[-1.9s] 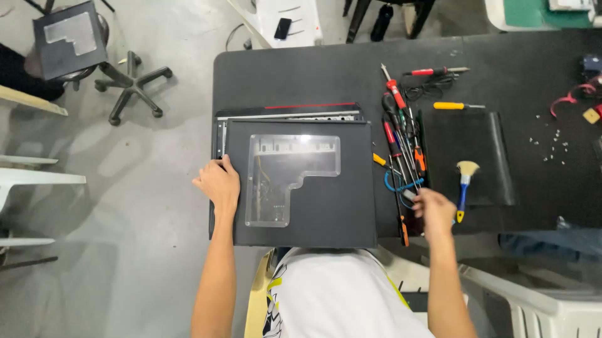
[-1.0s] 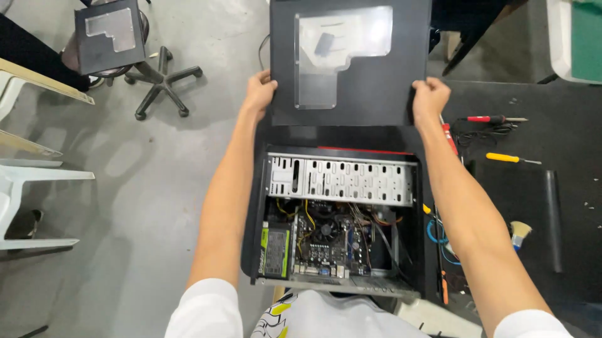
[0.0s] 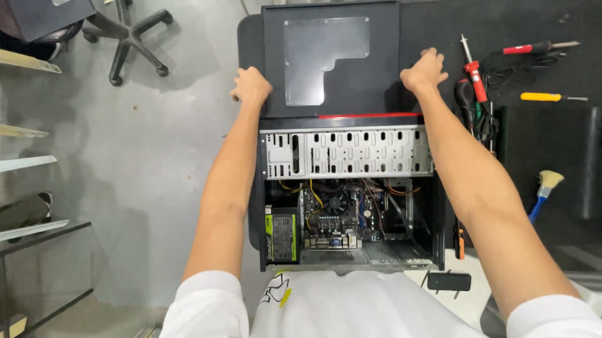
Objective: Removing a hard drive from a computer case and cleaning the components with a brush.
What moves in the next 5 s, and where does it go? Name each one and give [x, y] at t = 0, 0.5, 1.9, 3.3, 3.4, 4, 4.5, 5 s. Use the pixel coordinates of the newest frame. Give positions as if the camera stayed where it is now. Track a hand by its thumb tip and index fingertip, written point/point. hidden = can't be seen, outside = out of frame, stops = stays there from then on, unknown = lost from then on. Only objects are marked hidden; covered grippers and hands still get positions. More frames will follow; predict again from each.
black side panel with clear window: [331, 60] [318, 63] stops
hard drive: hidden hidden hidden hidden hidden hidden [407, 212] [385, 233]
brush with blue and yellow handle: [543, 197] [543, 197] [543, 197] [543, 197] [543, 197] [543, 197] [543, 197] [525, 202]
left hand: [260, 89]/[255, 79] [281, 153]/[278, 135] [428, 191]/[411, 189] [414, 177]/[406, 170] [413, 188]/[400, 169] [420, 202]/[402, 188] [416, 234]/[404, 213] [375, 249]/[373, 238]
right hand: [409, 74]/[422, 56] [457, 209]/[459, 205] [405, 196]/[414, 189] [433, 244]/[440, 233] [422, 248]/[445, 225] [427, 244]/[439, 219] [424, 248]/[441, 218] [511, 215]/[533, 218]

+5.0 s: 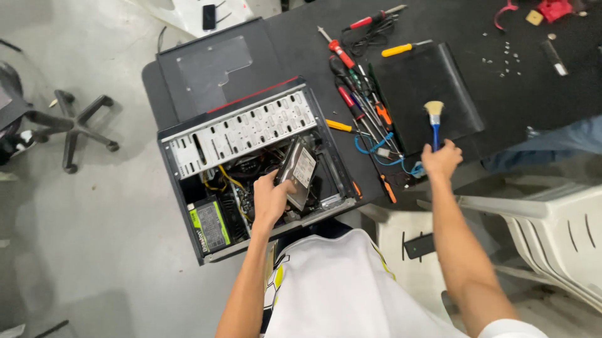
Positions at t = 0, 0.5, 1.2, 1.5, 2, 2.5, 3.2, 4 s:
hard drive: [298, 175] [223, 156] [236, 123] [240, 135] [227, 133] [229, 142] [231, 148] [235, 141]
brush with blue and yellow handle: [435, 131] [422, 122] [248, 148] [240, 175] [240, 164] [239, 173] [242, 144] [246, 139]
left hand: [292, 190]/[292, 185] [231, 183]/[226, 153] [202, 121]/[231, 108] [214, 136]/[222, 118] [204, 126]/[226, 118] [204, 141]/[220, 128] [204, 143]/[217, 135] [211, 137]/[223, 137]
right hand: [428, 146]/[446, 141] [449, 123]/[445, 122] [243, 138]/[247, 144] [239, 143]/[243, 143] [231, 157]/[239, 162] [231, 163]/[238, 167] [233, 135]/[237, 138] [240, 133]/[243, 134]

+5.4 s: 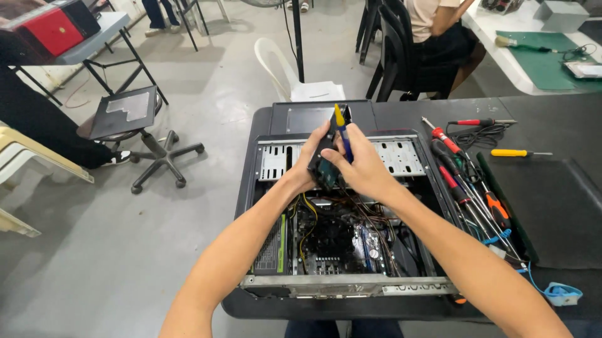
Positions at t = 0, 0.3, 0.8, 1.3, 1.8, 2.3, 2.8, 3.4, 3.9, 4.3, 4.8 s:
hard drive: [329, 152] [326, 140] [328, 147] stops
brush with blue and yellow handle: [344, 139] [399, 103] [376, 129] [381, 129] [385, 138] [387, 139] [377, 150] [366, 160] [379, 142] [387, 137] [389, 132]
left hand: [325, 121]/[342, 151] [315, 116]/[345, 125] [325, 119]/[352, 136] [327, 120]/[351, 138] [328, 121]/[351, 136] [329, 123]/[350, 135] [328, 124]/[349, 137] [321, 124]/[339, 136] [329, 121]/[351, 138] stops
right hand: [324, 149]/[339, 151] [390, 96]/[377, 98] [358, 125]/[359, 132] [361, 128]/[364, 133] [371, 138]/[372, 143] [371, 137]/[371, 142] [357, 150]/[358, 156] [349, 164]/[352, 169] [361, 140]/[364, 147] [372, 132]/[373, 138] [376, 128]/[374, 132]

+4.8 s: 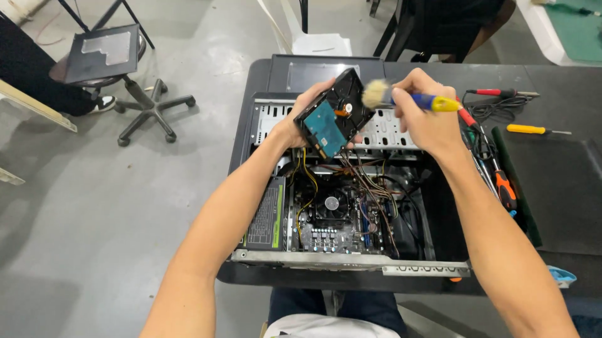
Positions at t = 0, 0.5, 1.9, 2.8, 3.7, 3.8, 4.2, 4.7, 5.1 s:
hard drive: [334, 114] [335, 114] [338, 113] [336, 113] [337, 113] [338, 118] [369, 137] [395, 212] [388, 184]
brush with blue and yellow handle: [412, 100] [407, 107] [413, 107] [411, 105] [408, 98] [401, 107] [575, 145] [536, 207] [507, 215]
left hand: [338, 80]/[363, 106] [340, 81]/[364, 103] [341, 79]/[363, 97] [343, 81]/[367, 99] [337, 78]/[370, 109] [341, 83]/[361, 109] [376, 107]/[389, 119] [376, 172]/[390, 200] [358, 152]/[363, 165]
right hand: [397, 93]/[393, 98] [385, 98]/[384, 109] [393, 106]/[392, 112] [385, 104]/[386, 114] [389, 93]/[389, 96] [379, 112]/[384, 114] [580, 114]/[540, 136] [517, 186]/[548, 217] [434, 191]/[429, 198]

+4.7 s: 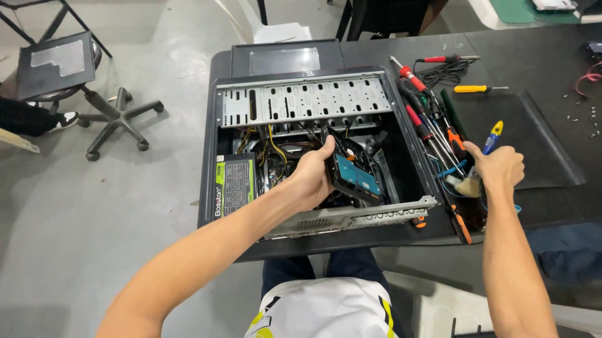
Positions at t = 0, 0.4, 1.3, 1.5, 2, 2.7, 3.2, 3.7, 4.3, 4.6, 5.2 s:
hard drive: [353, 169] [350, 152] [361, 132] [361, 127] [363, 122] [363, 121] [365, 123] [366, 124] [364, 124] [361, 157] [350, 98]
brush with blue and yellow handle: [483, 156] [454, 163] stops
left hand: [332, 136]/[346, 159] [319, 126]/[327, 138] [337, 122]/[333, 123] [336, 117]/[325, 124] [345, 107]/[343, 110] [343, 110]/[341, 108] [343, 113]/[338, 117] [344, 111]/[335, 113] [348, 113]/[335, 124] [358, 153]/[346, 158] [334, 66]/[381, 97]
right hand: [464, 140]/[493, 163] [383, 146]/[383, 155] [383, 123]/[384, 127] [389, 116]/[387, 124] [394, 108]/[390, 118] [390, 107]/[388, 116] [389, 119]/[395, 125] [389, 116]/[395, 126] [386, 118]/[392, 123] [381, 148]/[383, 152] [483, 188]/[481, 190]

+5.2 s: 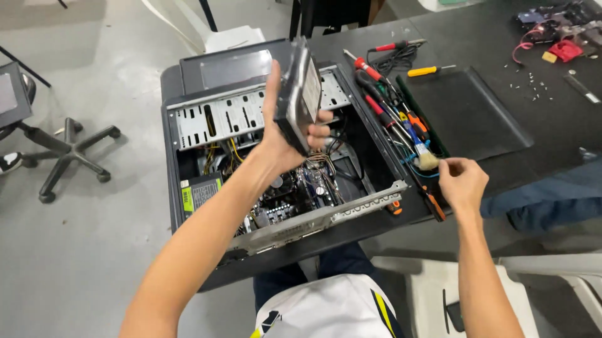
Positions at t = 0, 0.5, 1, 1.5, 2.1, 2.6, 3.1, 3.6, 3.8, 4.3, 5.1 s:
hard drive: [299, 98] [253, 79] [242, 92] [243, 95] [243, 93] stops
brush with blue and yellow handle: [417, 143] [418, 140] [430, 57] [271, 76] [280, 90] [298, 69] [291, 72] [300, 68] [304, 65] [293, 75] [295, 73]
left hand: [276, 68]/[330, 92] [223, 56]/[284, 55] [223, 60]/[276, 79] [229, 74]/[252, 75] [227, 68]/[254, 72] [228, 53]/[269, 69] [230, 61]/[262, 71] [232, 57]/[266, 68] [229, 62]/[262, 70] [225, 68]/[252, 75] [224, 64]/[251, 71]
right hand: [444, 163]/[442, 165] [428, 158]/[436, 159] [396, 94]/[400, 50] [227, 96]/[236, 90] [243, 114]/[244, 102] [266, 78]/[277, 78] [261, 71]/[270, 73] [259, 73]/[269, 74] [263, 77]/[270, 79] [262, 99]/[276, 103] [261, 97]/[270, 100]

